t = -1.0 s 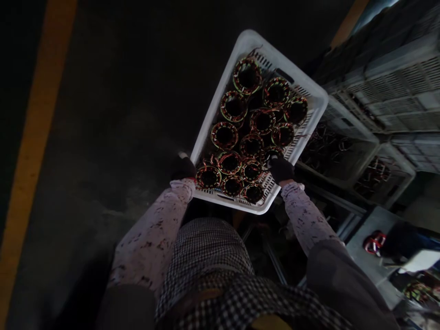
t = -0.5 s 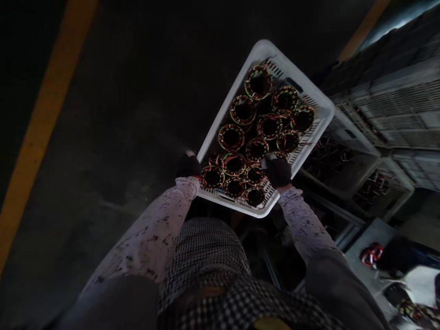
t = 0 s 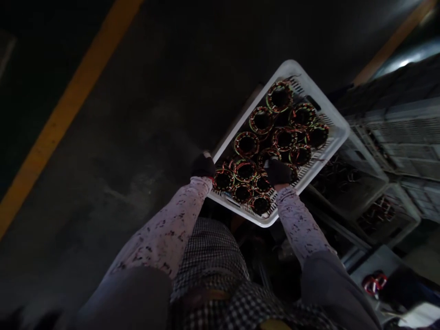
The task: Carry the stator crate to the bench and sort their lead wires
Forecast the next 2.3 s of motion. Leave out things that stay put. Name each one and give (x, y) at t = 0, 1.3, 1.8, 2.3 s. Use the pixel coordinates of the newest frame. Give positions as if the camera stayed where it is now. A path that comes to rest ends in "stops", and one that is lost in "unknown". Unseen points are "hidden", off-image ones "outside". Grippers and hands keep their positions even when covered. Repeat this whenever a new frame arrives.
white plastic crate of stators: (276, 147) hidden (268, 151) (269, 151)

